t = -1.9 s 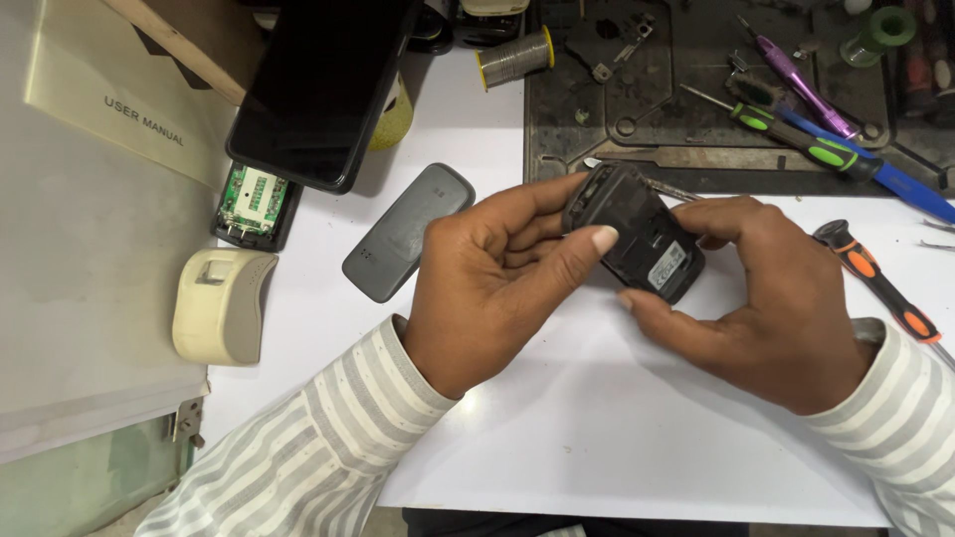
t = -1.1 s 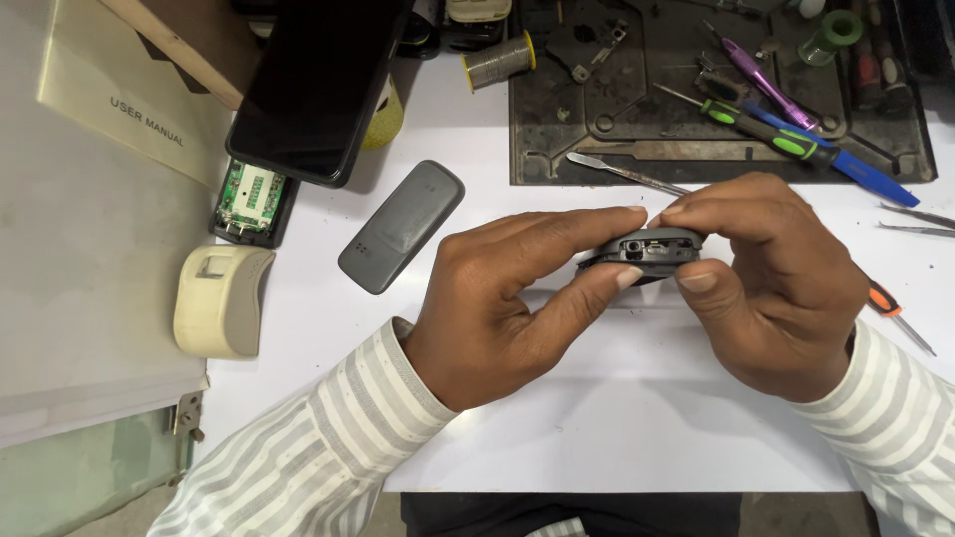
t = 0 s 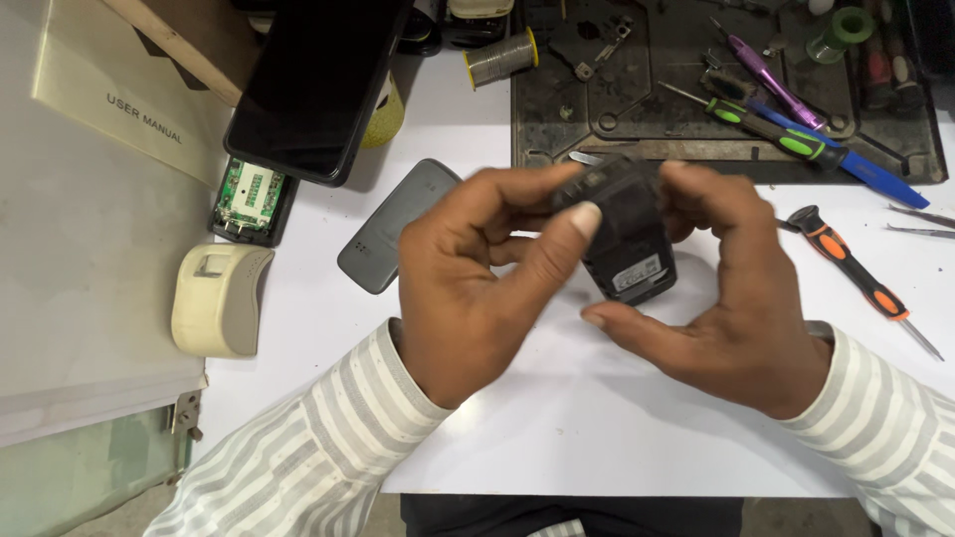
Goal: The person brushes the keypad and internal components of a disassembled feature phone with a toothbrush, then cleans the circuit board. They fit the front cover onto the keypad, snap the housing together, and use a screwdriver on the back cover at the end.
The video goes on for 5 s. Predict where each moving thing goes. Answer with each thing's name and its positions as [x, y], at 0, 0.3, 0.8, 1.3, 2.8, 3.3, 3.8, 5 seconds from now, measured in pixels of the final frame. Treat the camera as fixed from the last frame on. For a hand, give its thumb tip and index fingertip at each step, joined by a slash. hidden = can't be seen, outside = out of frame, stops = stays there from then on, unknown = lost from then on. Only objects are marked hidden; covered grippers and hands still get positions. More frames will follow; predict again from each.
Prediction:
black phone rear housing: [622, 231] [627, 214] [621, 222] [625, 232] [619, 233] [616, 229] [571, 276] [597, 285]
grey phone front cover with keypad: [595, 219] [583, 214] [597, 224] [600, 231] [596, 242] [588, 250] [599, 240] [629, 206]
left hand: [586, 228]/[581, 185] [602, 246]/[582, 155] [625, 276]/[588, 151] [625, 282]/[597, 167] [596, 217]/[565, 148] [593, 212]/[542, 185] [549, 195]/[533, 194] [594, 212]/[578, 161]
right hand: [602, 312]/[674, 182] [623, 297]/[654, 178] [636, 305]/[653, 182] [644, 318]/[652, 199] [662, 277]/[634, 193] [645, 291]/[605, 242] [646, 258]/[627, 232] [680, 262]/[654, 212]

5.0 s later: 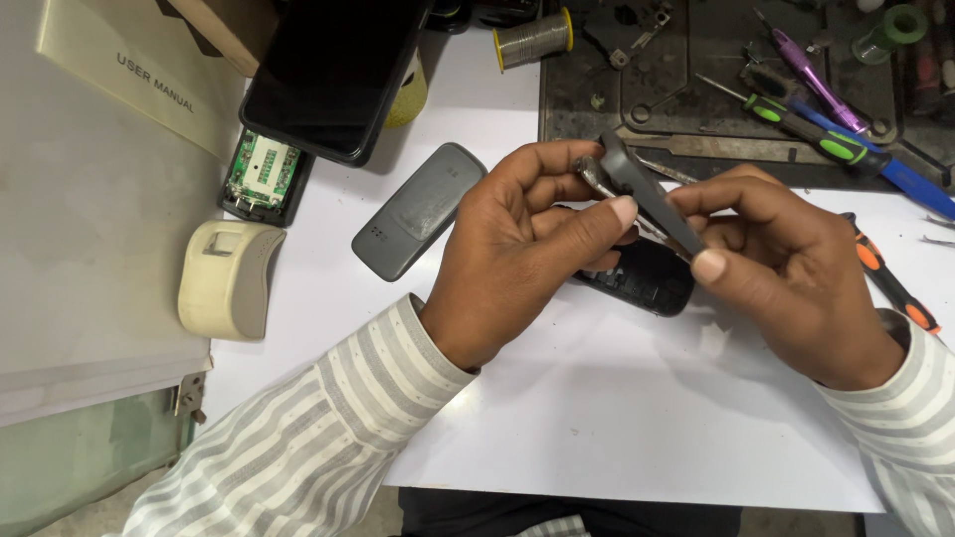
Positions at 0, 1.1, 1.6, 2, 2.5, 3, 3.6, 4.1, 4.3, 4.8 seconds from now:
black phone rear housing: [634, 274] [634, 274] [634, 274] [634, 274] [634, 274] [602, 268] [601, 285] [612, 287] [614, 288] [621, 243]
grey phone front cover with keypad: [654, 201] [680, 219] [654, 255] [729, 154] [711, 154] stops
phone circuit board with screen: [634, 219] [647, 251] [635, 248] [628, 228] [659, 238] [667, 241] [646, 265] [642, 261] [641, 261] [674, 241]
left hand: [620, 205]/[604, 152] [635, 227]/[605, 186] [621, 199]/[603, 177] [600, 195]/[596, 149] [627, 259]/[627, 166] [519, 244]/[578, 97] [530, 262]/[579, 122] [537, 257]/[581, 122] [548, 264]/[584, 126] [634, 279]/[616, 159]
right hand: [702, 263]/[677, 209] [691, 270]/[648, 234] [683, 311]/[640, 268] [713, 204]/[721, 158] [672, 299]/[684, 207] [672, 288]/[698, 217] [655, 309]/[673, 233] [650, 306]/[659, 230] [648, 307]/[657, 229] [662, 283]/[693, 195]

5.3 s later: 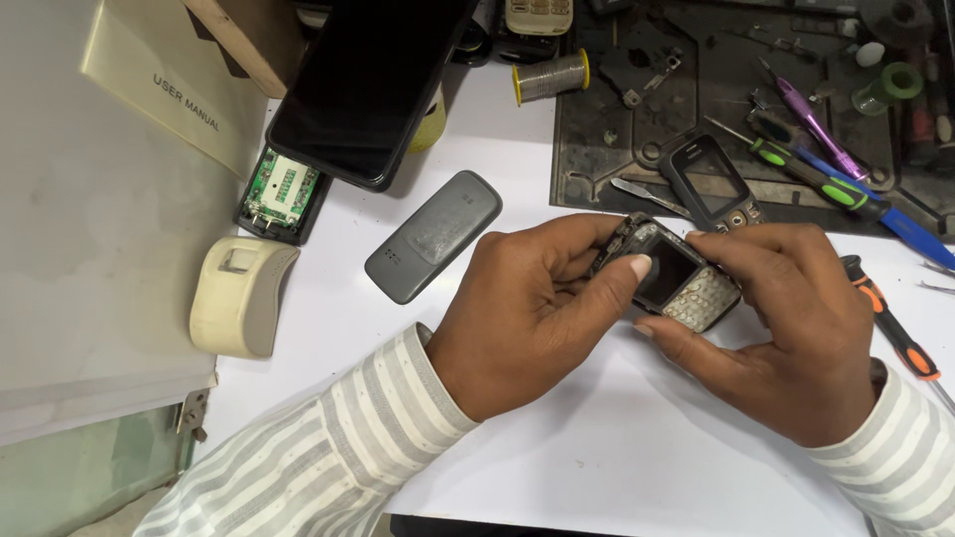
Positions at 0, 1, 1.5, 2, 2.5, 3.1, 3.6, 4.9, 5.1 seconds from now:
black phone rear housing: [634, 276] [680, 257] [677, 275] [676, 257] [663, 293] [676, 279] [682, 275] [646, 297] [620, 254]
phone circuit board with screen: [676, 279] [667, 282] [664, 301] [660, 291] [666, 257] [678, 247] [678, 251] [643, 261] [613, 223]
left hand: [635, 272]/[644, 241] [609, 250]/[631, 223] [615, 274]/[636, 255] [586, 230]/[619, 232] [604, 285]/[611, 174] [610, 275]/[613, 193] [641, 311]/[642, 257] [612, 296]/[602, 196] [569, 232]/[561, 170]
right hand: [651, 326]/[701, 235] [702, 299]/[698, 271] [691, 316]/[687, 283] [705, 295]/[679, 267] [737, 253]/[679, 247] [716, 293]/[700, 221] [746, 277]/[693, 234] [669, 341]/[678, 230] [717, 276]/[743, 188]

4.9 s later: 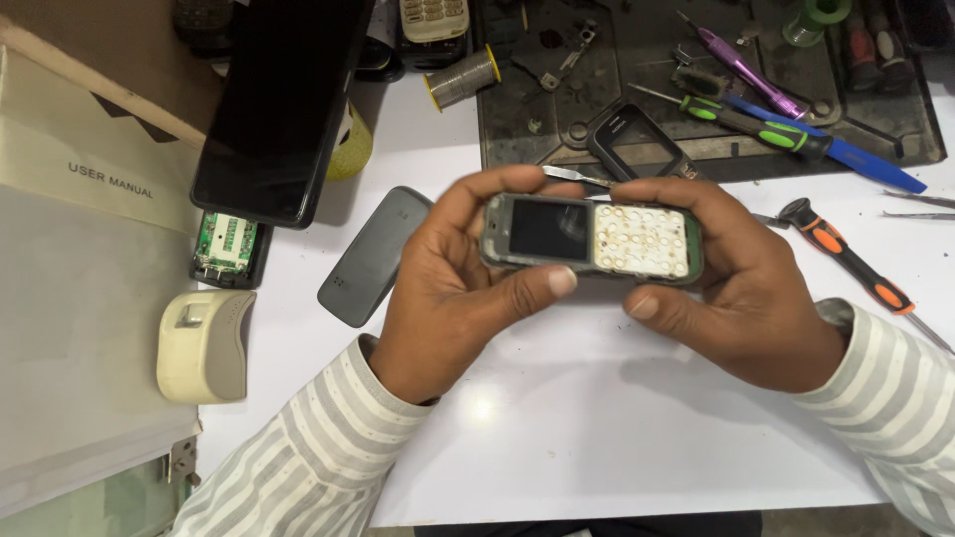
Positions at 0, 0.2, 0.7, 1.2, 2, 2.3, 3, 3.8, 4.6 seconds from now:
black phone rear housing: [594, 273] [552, 237] [527, 243] [518, 255] [565, 263] [568, 268] [600, 256] [612, 312] [619, 285]
grey phone front cover with keypad: [646, 154] [646, 154] [662, 170] [660, 163] [589, 245] [587, 246] [588, 192] [621, 254] [618, 263]
phone circuit board with screen: [594, 236] [550, 206] [530, 218] [539, 235] hidden hidden hidden hidden hidden
left hand: [562, 278]/[541, 180] [504, 223]/[495, 162] [466, 197]/[509, 163] [482, 189]/[546, 193] [572, 281]/[563, 194] [577, 289]/[567, 200] [555, 250]/[556, 203] [594, 305]/[585, 281] [579, 282]/[583, 240]
right hand: [634, 310]/[629, 197] [672, 237]/[685, 143] [656, 217]/[693, 145] [658, 215]/[693, 142] [614, 320]/[608, 220] [611, 323]/[602, 219] [634, 290]/[625, 239] [652, 282]/[642, 251] [621, 305]/[632, 246]

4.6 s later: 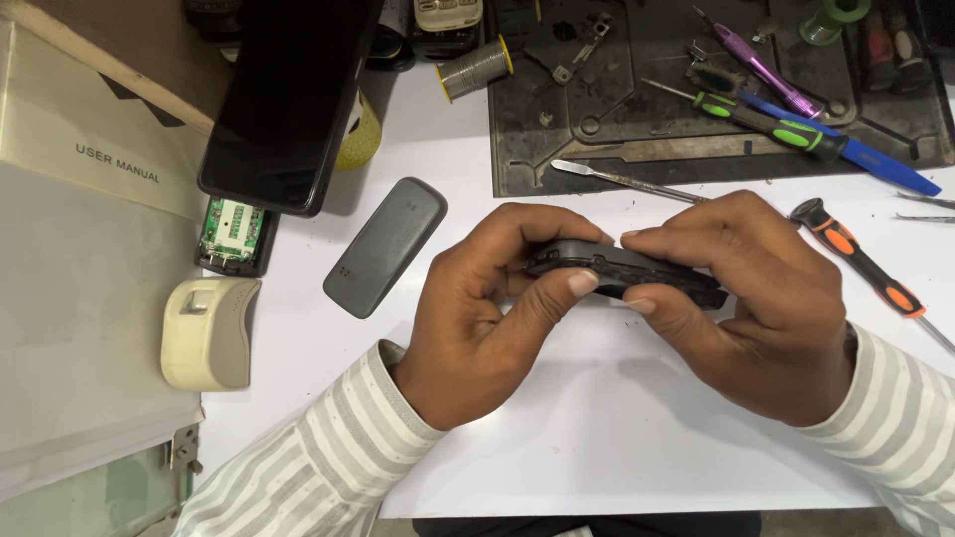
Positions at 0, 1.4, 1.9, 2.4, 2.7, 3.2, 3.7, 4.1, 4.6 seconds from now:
black phone rear housing: [630, 282] [614, 231] [599, 233] [620, 219] [625, 234] [629, 261] [608, 222] stops
grey phone front cover with keypad: [630, 260] [614, 204] [602, 272] [620, 241] [625, 251] [629, 278] [608, 237] stops
left hand: [590, 278]/[595, 235] [527, 229]/[534, 210] [525, 221]/[524, 181] [566, 262]/[568, 204] [583, 271]/[583, 214] [596, 294]/[603, 250] [539, 242]/[549, 198] [540, 241]/[549, 203] [547, 245]/[568, 205]
right hand: [631, 302]/[643, 243] [692, 246]/[708, 193] [702, 209]/[685, 173] [657, 253]/[650, 208] [649, 271]/[649, 222] [628, 301]/[650, 259] [687, 263]/[697, 213] [684, 261]/[685, 220] [692, 257]/[680, 215]

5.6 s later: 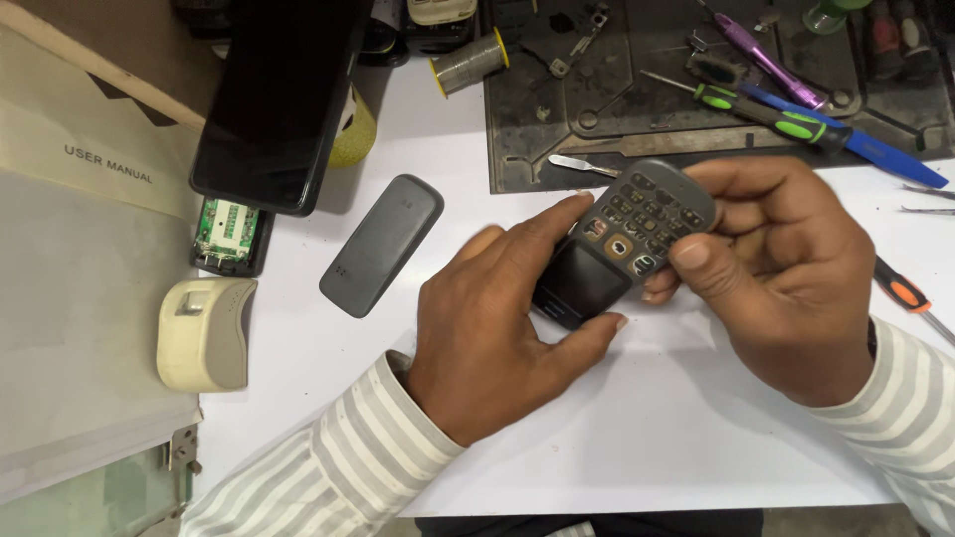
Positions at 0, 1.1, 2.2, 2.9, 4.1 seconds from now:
black phone rear housing: hidden [618, 261] [633, 289] [624, 278] [560, 274]
grey phone front cover with keypad: [624, 242] [618, 226] [629, 261] [569, 263] [575, 270]
left hand: [608, 328]/[581, 198] [576, 257]/[583, 218] [611, 312]/[598, 274] [617, 333]/[608, 207] [552, 223]/[576, 188]
right hand: [685, 242]/[686, 188] [651, 250]/[650, 226] [650, 290]/[659, 246] [650, 255]/[623, 251] [653, 218]/[638, 218]

